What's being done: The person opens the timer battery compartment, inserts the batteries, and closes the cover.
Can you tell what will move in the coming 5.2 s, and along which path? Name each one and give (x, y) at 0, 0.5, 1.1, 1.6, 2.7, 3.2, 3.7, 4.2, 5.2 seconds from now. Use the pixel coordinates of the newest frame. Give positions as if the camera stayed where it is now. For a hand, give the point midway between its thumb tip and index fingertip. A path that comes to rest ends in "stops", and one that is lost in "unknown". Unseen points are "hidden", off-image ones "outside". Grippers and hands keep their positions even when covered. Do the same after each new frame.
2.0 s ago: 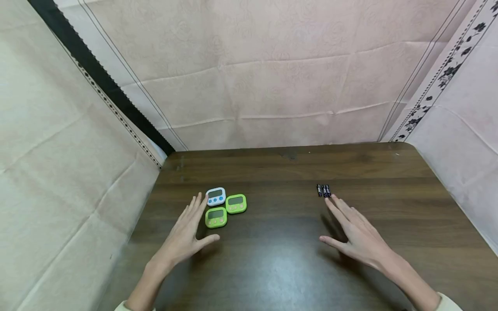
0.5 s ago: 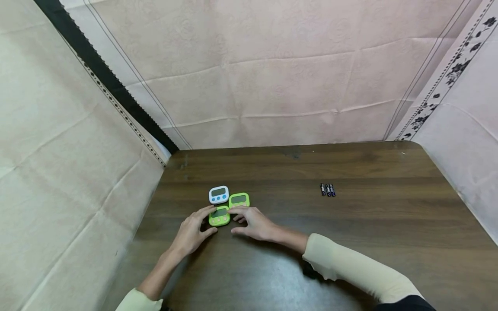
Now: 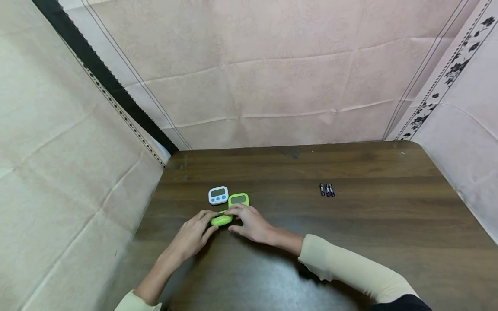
green digital timer: (222, 219) (224, 211) (247, 198) (270, 203) (279, 208) (277, 207) (272, 207) (271, 211) (272, 212)
green battery cover: hidden hidden hidden hidden (288, 208) (290, 204) (310, 212) (331, 223) (337, 222)
left hand: (217, 220) (220, 211) (244, 197) (266, 201) (277, 207) (275, 204) (269, 205) (269, 209) (269, 210)
right hand: (224, 221) (224, 213) (249, 197) (273, 202) (284, 207) (286, 203) (304, 208) (324, 218) (331, 191)

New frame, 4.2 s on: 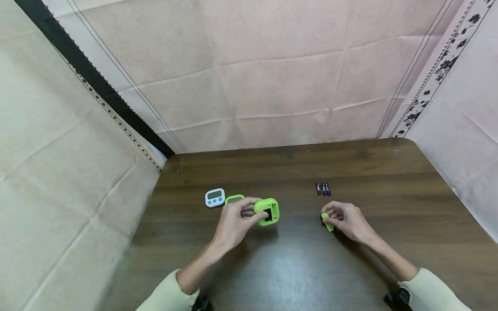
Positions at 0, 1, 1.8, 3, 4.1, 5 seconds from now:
green digital timer: (267, 212) (267, 212) (269, 213) (274, 210) (276, 213) (277, 215)
small black battery: (328, 189) (328, 189) (333, 185) (291, 203) (283, 211) (284, 212)
right hand: (321, 217) (326, 190) (330, 187) (291, 207) (283, 214) (279, 210)

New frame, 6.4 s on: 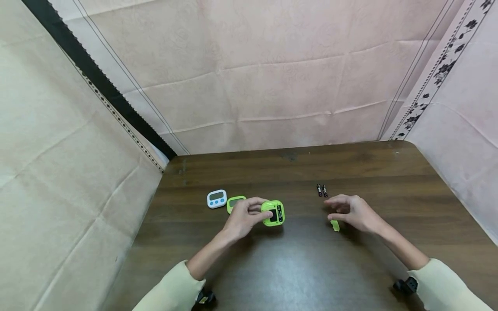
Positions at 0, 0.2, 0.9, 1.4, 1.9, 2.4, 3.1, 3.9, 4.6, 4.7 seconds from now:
green digital timer: (273, 213) (272, 213) (272, 214) (274, 213) (277, 210) (280, 210) (279, 209) (283, 211) (285, 204) (286, 203)
green battery cover: (335, 225) (334, 221) (335, 221) (334, 211) (304, 207) (289, 209) (287, 208) (291, 212) hidden hidden
left hand: (270, 210) (269, 209) (270, 210) (270, 209) (274, 207) (277, 206) (277, 205) (280, 209) (274, 201) (273, 200)
right hand: (324, 210) (329, 217) (331, 223) (329, 208) (304, 204) (289, 209) (288, 206) (281, 209) stops

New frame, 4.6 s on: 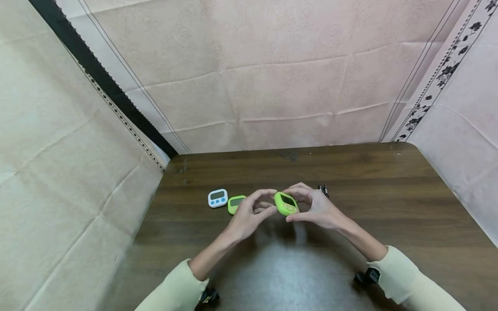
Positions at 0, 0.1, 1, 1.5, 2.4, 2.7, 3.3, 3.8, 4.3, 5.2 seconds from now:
green digital timer: (286, 204) (287, 203) (282, 202) (273, 192) (264, 185) stops
green digital timer: (236, 204) (236, 204) (236, 204) (236, 204) (238, 204) (239, 203) (239, 204) (241, 199) (248, 194) (258, 197)
left hand: (276, 201) (275, 200) (269, 198) (240, 199) (236, 204) (236, 205) (238, 204) (240, 198) (246, 195) (253, 193)
right hand: (282, 208) (282, 207) (282, 203) (273, 192) (259, 182) (244, 199) (239, 205) (242, 200) (252, 195) (267, 195)

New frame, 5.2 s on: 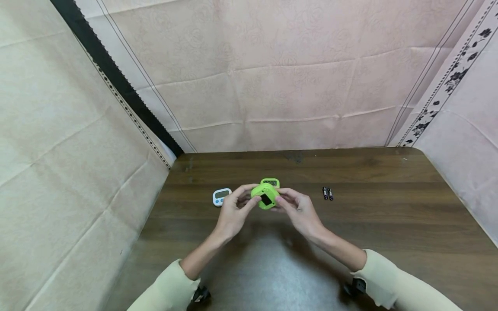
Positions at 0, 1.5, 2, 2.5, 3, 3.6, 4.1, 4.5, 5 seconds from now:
green digital timer: (265, 196) (274, 204) (274, 204) (264, 202) (265, 205) stops
green battery cover: hidden (283, 204) (286, 200) (295, 207) (292, 219) stops
small black battery: (331, 194) (331, 194) (331, 194) (331, 194) (331, 194) (331, 194) (331, 194) (329, 193) (335, 184)
left hand: (259, 193) (269, 199) (269, 199) (259, 199) stops
right hand: (272, 195) (279, 201) (282, 200) (289, 200) (287, 215) (301, 195) (327, 193) (326, 194) (333, 185)

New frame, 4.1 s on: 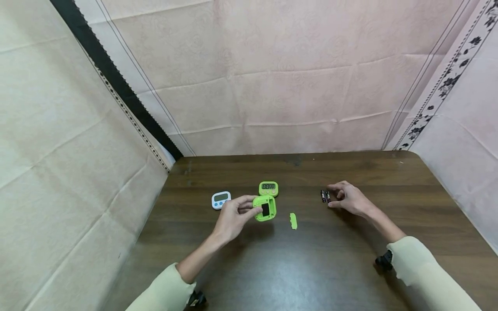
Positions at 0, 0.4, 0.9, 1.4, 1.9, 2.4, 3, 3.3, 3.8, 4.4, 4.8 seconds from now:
green digital timer: (265, 208) (265, 208) (267, 207) (269, 204) (273, 203) (272, 204) (274, 207) (273, 206) (274, 206) (272, 204) (268, 202)
small black battery: (328, 196) (327, 195) (333, 186) (305, 191) (282, 201) (279, 201) (281, 205) (279, 203) (281, 203) (277, 203) (275, 201)
right hand: (325, 195) (324, 197) (331, 187) (301, 192) (284, 204) (280, 205) (281, 205) (279, 199) (277, 200) (285, 203) (290, 222)

